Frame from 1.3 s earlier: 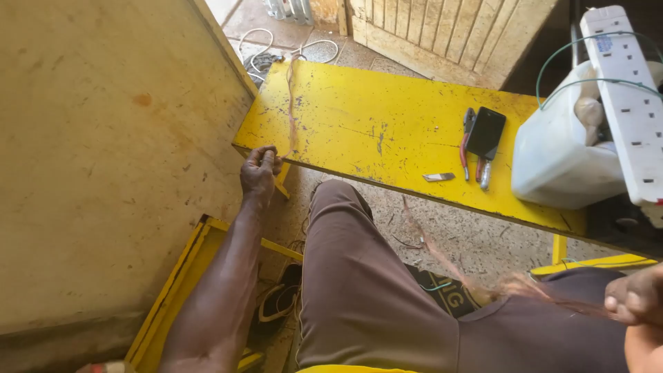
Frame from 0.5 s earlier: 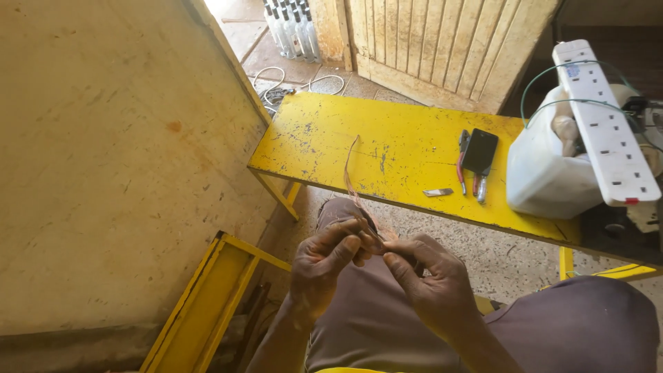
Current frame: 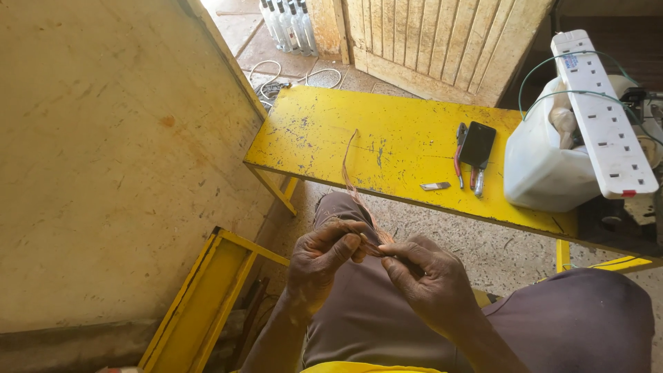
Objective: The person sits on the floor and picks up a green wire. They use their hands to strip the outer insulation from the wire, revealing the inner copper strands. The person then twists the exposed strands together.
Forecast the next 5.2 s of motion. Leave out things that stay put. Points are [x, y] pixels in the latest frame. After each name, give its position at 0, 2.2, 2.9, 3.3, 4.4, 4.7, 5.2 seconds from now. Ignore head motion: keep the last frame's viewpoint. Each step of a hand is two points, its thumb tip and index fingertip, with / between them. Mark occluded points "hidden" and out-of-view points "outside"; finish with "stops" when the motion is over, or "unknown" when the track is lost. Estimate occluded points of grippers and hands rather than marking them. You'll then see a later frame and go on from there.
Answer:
bundle of bare copper wire: [359, 203] [308, 142] [305, 138] stops
black smartphone: [477, 144] [477, 144] [477, 144] [477, 144] [477, 144] [483, 132] [462, 137]
red-handled pliers: [459, 151] [459, 151] [459, 151] [459, 151] [459, 151] [459, 151] [437, 144]
left hand: [357, 238]/[367, 230] [288, 183]/[274, 167] [287, 241]/[286, 235] [302, 289]/[303, 282] [347, 197]/[353, 193] [360, 204]/[365, 201] [360, 203]/[364, 198]

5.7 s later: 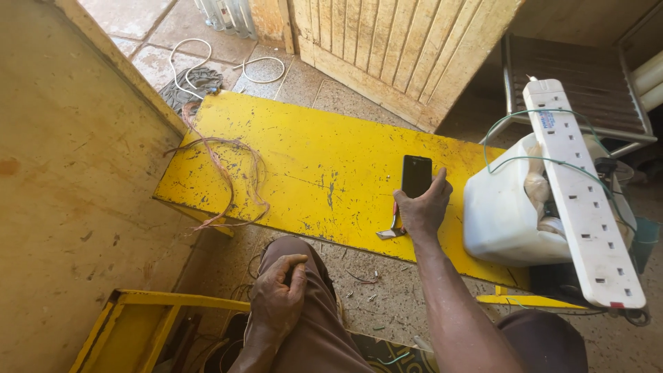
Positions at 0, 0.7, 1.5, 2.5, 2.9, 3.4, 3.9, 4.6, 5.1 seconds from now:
black smartphone: [416, 177] [417, 176] [418, 175] [427, 185] stops
right hand: [397, 193]/[442, 169] [396, 190]/[445, 169] [398, 191]/[446, 169] [407, 200]/[453, 179] stops

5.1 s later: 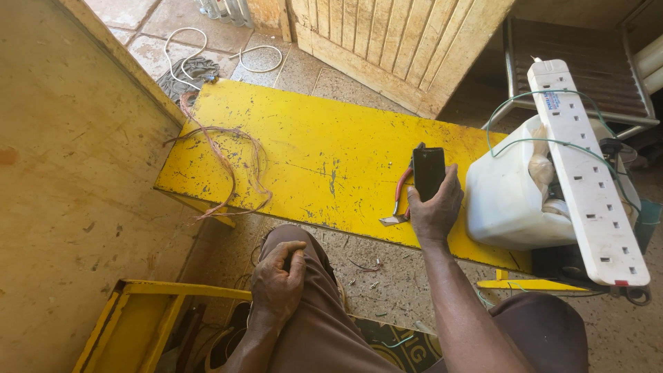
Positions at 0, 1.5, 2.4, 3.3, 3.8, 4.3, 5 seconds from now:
black smartphone: [429, 172] [440, 180] [442, 189] stops
small metal cutter blade: [393, 220] [393, 220] [395, 215] [411, 230] hidden hidden [424, 228]
left hand: [299, 252]/[305, 244] [298, 252]/[305, 244] [300, 252]/[306, 242] [297, 254]/[304, 245] [209, 337]/[214, 331] [234, 339]/[236, 333] [384, 296]/[389, 284]
right hand: [412, 188]/[454, 166] [423, 194]/[455, 179] [406, 215]/[399, 198] [414, 233]/[416, 232] unknown

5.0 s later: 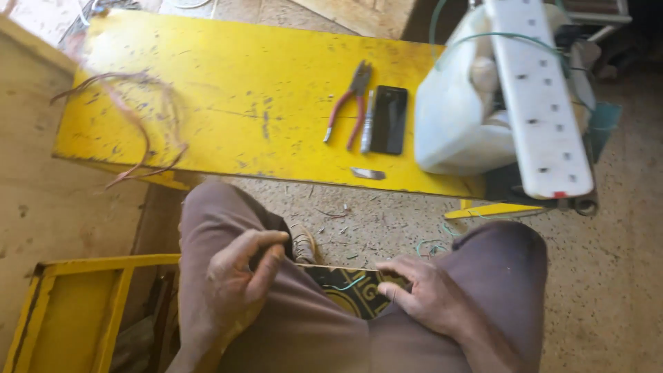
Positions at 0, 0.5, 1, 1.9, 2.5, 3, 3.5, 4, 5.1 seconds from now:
small metal cutter blade: [368, 174] [368, 174] [368, 174] [368, 174] [368, 174] [368, 174] [368, 174] [368, 174] [329, 209]
green insulated wire: [508, 35] [508, 35] [470, 75] outside [426, 301] [292, 327] [225, 339] [293, 297] [281, 266]
left hand: [281, 250]/[287, 237] [313, 265]/[318, 256] [305, 294]/[312, 284] unknown
right hand: [381, 288]/[374, 268] [564, 175]/[571, 171] [536, 133]/[545, 127] [431, 176]/[381, 156] unknown

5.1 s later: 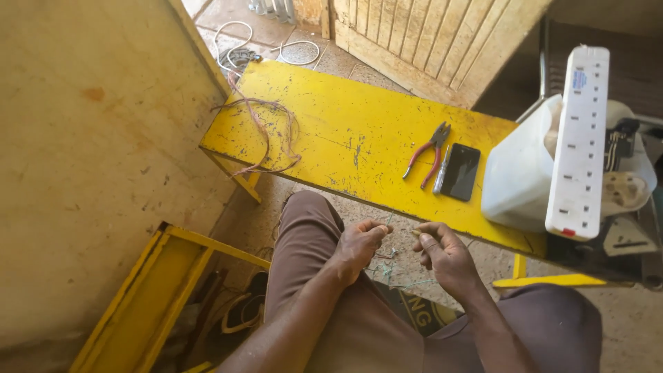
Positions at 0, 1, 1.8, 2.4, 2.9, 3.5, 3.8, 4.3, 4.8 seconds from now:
small metal cutter blade: [416, 233] [417, 249] [398, 246] [407, 248] [405, 244] [410, 243] [411, 240] [443, 219] [405, 246]
green insulated wire: [387, 264] [399, 275] [391, 254] [404, 255] [401, 262] [405, 259] [407, 262] [414, 271] [400, 261]
left hand: [386, 228]/[393, 227] [398, 243]/[403, 241] [394, 245]/[401, 237] [405, 252]/[411, 242] [406, 253]/[411, 237] [405, 249]/[412, 233] [408, 249]/[413, 236] [401, 253]/[409, 240] [389, 249]/[404, 240]
right hand: [426, 237]/[419, 231] [418, 245]/[415, 242] [407, 245]/[406, 238] [414, 244]/[415, 253] [407, 245]/[401, 263] [412, 239]/[401, 254] [413, 238]/[405, 256] [436, 230]/[425, 229] [412, 246]/[402, 258]

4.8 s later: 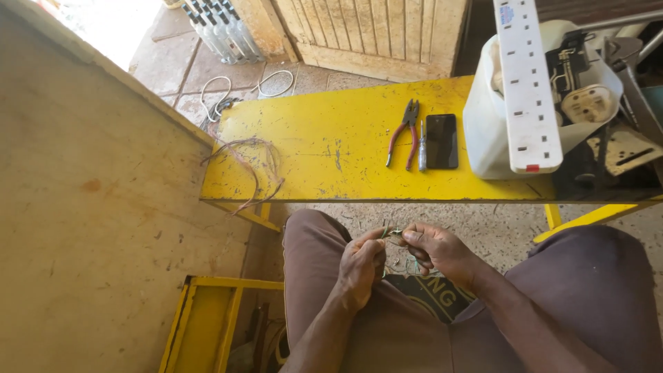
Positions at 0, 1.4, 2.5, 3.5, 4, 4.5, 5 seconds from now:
small metal cutter blade: [395, 233] [396, 239] [392, 237] [393, 241] [421, 206] [394, 234] [406, 225]
green insulated wire: [399, 249] [406, 263] [398, 248] [402, 260] [407, 257] [402, 256] [405, 250]
right hand: [406, 231]/[401, 245] [405, 237]/[402, 251] [399, 235]/[399, 251] [402, 235]/[400, 250] [429, 210]/[419, 223] [402, 231]/[400, 247] [413, 223]/[408, 239]

